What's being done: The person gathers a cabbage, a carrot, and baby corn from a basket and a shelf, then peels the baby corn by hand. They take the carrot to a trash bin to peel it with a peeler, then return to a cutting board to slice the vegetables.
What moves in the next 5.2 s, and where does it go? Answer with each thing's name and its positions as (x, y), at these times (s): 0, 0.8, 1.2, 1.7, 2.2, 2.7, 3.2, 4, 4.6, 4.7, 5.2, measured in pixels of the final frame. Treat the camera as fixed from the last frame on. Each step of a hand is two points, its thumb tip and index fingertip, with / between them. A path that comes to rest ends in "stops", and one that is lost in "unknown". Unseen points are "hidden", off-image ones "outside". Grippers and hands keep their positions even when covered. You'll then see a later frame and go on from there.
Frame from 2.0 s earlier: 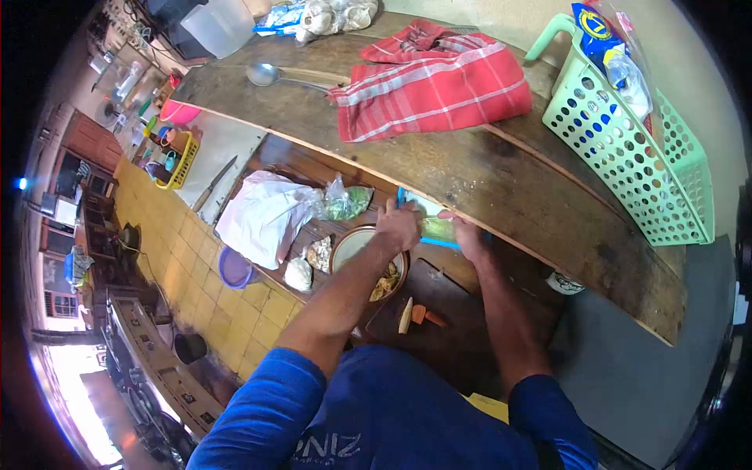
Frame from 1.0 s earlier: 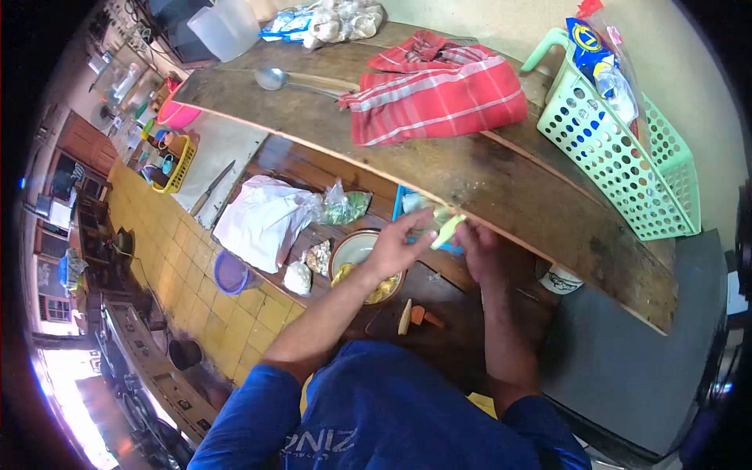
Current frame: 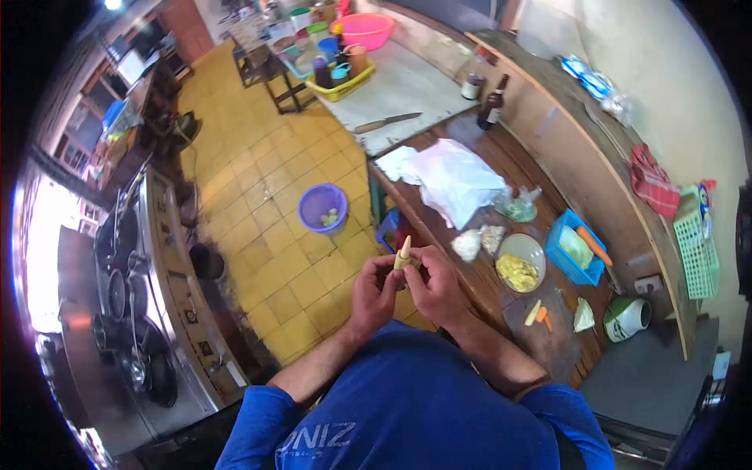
baby corn with pointed tip: (403, 253) (287, 198) (281, 143) (273, 120) (246, 116) (258, 107) (269, 111) (248, 123) (241, 124) (248, 129) (257, 126)
pale green corn husk: hidden hidden hidden hidden (299, 161) (306, 156) (320, 159) (302, 162) (317, 148) (313, 151) (328, 139)
left hand: (398, 268)/(398, 258) (283, 210)/(284, 205) (278, 154)/(279, 148) (257, 129)/(261, 128) (238, 130)/(245, 134) (251, 122)/(253, 125) (259, 122)/(262, 126) (259, 123)/(263, 122) (249, 123)/(257, 119) (256, 123)/(259, 121) (263, 124)/(263, 123)
right hand: (408, 263)/(408, 256) (292, 199)/(292, 198) (283, 144)/(283, 140) (272, 123)/(271, 123) (243, 125)/(242, 122) (248, 120)/(251, 116) (263, 119)/(267, 117) (252, 120)/(258, 114) (268, 118)/(269, 121) (268, 123)/(271, 123) (276, 128)/(273, 127)

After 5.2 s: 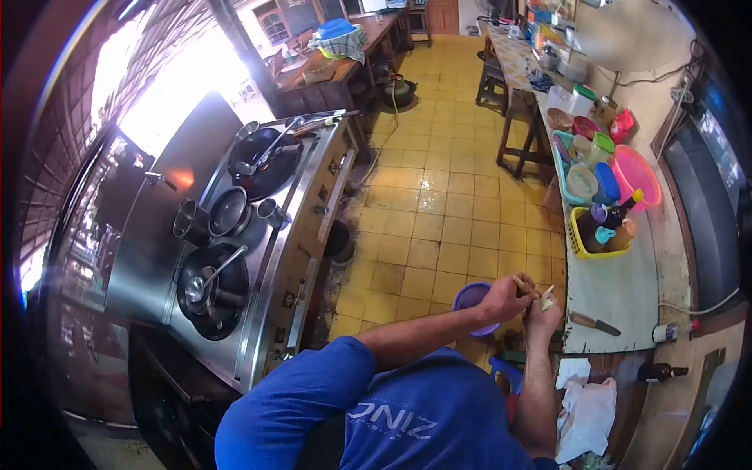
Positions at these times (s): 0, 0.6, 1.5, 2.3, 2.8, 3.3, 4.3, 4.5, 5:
baby corn with pointed tip: (524, 286) (514, 289) (510, 254) (526, 271) (517, 281) (526, 271) (504, 414) outside outside
pale green corn husk: (548, 300) (516, 318) (488, 299) (488, 299) hidden hidden hidden hidden hidden
left hand: (532, 294)/(532, 287) (526, 302)/(526, 301) (518, 260)/(517, 267) (532, 276)/(536, 279) (541, 274)/(540, 283) (544, 253)/(544, 265) (498, 420)/(498, 415) outside outside
right hand: (534, 295)/(532, 289) (529, 307)/(527, 307) (515, 301)/(518, 301) (517, 300)/(517, 298) (523, 280)/(530, 281) (519, 281)/(513, 283) outside outside outside

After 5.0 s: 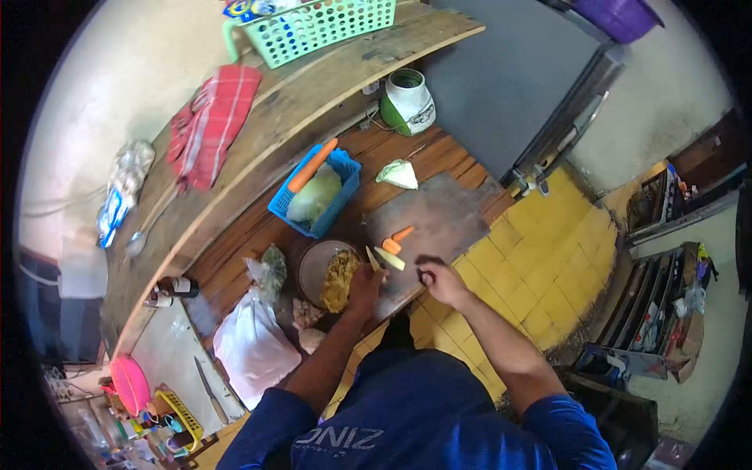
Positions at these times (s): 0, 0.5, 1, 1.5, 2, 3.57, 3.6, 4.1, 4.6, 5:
baby corn with pointed tip: (372, 260) (395, 219) (410, 223) (410, 223) hidden hidden hidden hidden hidden hidden
longer tapered carrot piece: (403, 233) (436, 231) (524, 339) (582, 313) (648, 243) (669, 145) (668, 142) hidden hidden hidden
short thick carrot piece: (391, 246) (391, 246) (485, 246) (567, 246) hidden hidden hidden hidden hidden hidden
left hand: (385, 268)/(382, 267) (404, 223)/(392, 219) (395, 244)/(390, 239) (566, 251)/(566, 241) (654, 243)/(649, 247) (674, 144)/(671, 143) (672, 141)/(669, 140) (640, 140)/(641, 142) (629, 103)/(628, 103) (637, 77)/(637, 78)
right hand: (425, 273)/(421, 263) (434, 234)/(439, 230) (526, 328)/(528, 330) (587, 311)/(587, 307) (658, 246)/(656, 249) (664, 211)/(663, 213) (668, 208)/(667, 211) (668, 139)/(667, 141) (663, 154)/(663, 155) (658, 135)/(657, 137)

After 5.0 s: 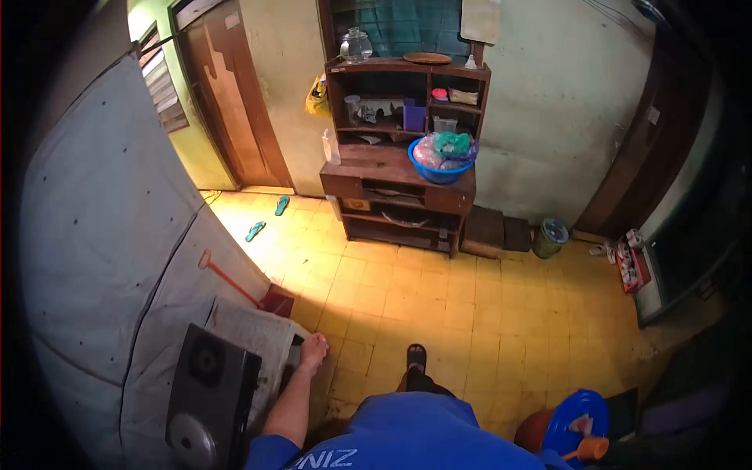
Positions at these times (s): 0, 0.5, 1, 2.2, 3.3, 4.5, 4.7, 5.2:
longer tapered carrot piece: hidden hidden (333, 178) hidden (402, 112) (586, 161) (591, 169) (575, 210)
short thick carrot piece: hidden hidden hidden hidden (397, 113) (581, 159) (585, 166) hidden
orange Y-shaped peeler: hidden hidden hidden hidden (411, 123) (586, 167) (592, 171) (583, 201)
left hand: (324, 335)/(325, 341) (324, 339)/(325, 345) (335, 175)/(336, 182) (345, 189)/(345, 195) (400, 109)/(406, 111) (585, 158)/(588, 163) (590, 167)/(591, 169) (575, 208)/(575, 210)
right hand: (485, 431)/(485, 433) (432, 172)/(432, 168) (408, 107)/(411, 99) (408, 102)/(408, 100) (418, 122)/(421, 120) (586, 170)/(590, 167) (592, 174)/(595, 171) (583, 202)/(582, 201)

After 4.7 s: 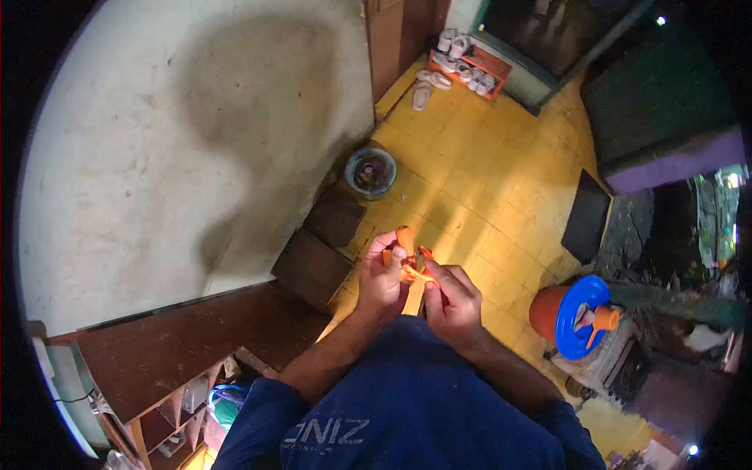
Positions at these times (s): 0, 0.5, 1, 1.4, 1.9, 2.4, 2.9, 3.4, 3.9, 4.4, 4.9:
longer tapered carrot piece: (405, 241) (388, 177) (359, 164) (366, 162) (370, 172) (362, 173) (371, 173) (361, 172) (365, 172) (374, 171) (365, 170)
orange Y-shaped peeler: (422, 271) (390, 162) (374, 159) (377, 167) (377, 163) (373, 176) (370, 167) (374, 172) (373, 173) (378, 164) (376, 172)
left hand: (400, 244)/(402, 230) (387, 178)/(387, 176) (355, 161)/(353, 156) (366, 164)/(361, 156) (367, 171)/(366, 166) (360, 173)/(360, 168) (371, 173)/(369, 169) (361, 171)/(356, 166) (364, 172)/(361, 166) (373, 170)/(371, 166) (365, 171)/(359, 165)
right hand: (430, 280)/(429, 259) (392, 166)/(387, 161) (378, 159)/(374, 156) (380, 171)/(376, 161) (380, 164)/(376, 158) (376, 176)/(373, 172) (375, 167)/(371, 163) (379, 171)/(376, 167) (376, 173)/(373, 169) (379, 163)/(375, 165) (379, 172)/(376, 168)

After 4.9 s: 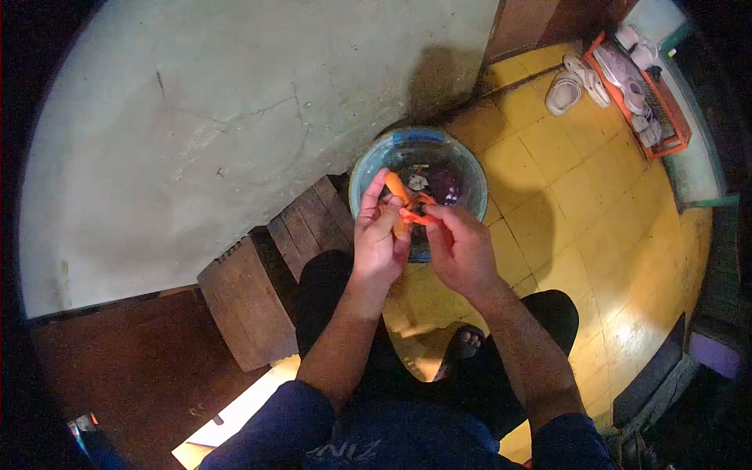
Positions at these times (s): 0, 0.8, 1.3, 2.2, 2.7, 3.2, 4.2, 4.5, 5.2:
longer tapered carrot piece: (398, 194) (428, 210) (394, 203) (409, 213) (396, 202) (422, 213) (413, 201) (417, 204) (398, 205)
orange Y-shaped peeler: (424, 217) (443, 194) (426, 221) (446, 188) (422, 223) (443, 189) (433, 209) (432, 209) (417, 229)
left hand: (396, 196)/(389, 169) (424, 223)/(425, 192) (389, 202)/(385, 173) (404, 209)/(402, 185) (392, 201)/(385, 175) (425, 217)/(422, 191) (418, 208)/(410, 188) (422, 211)/(412, 192) (390, 202)/(386, 177)
right hand: (433, 223)/(431, 206) (446, 194)/(432, 187) (436, 224)/(438, 208) (450, 191)/(452, 183) (432, 226)/(439, 215) (447, 195)/(448, 192) (440, 212)/(444, 204) (435, 214)/(443, 205) (423, 232)/(429, 221)

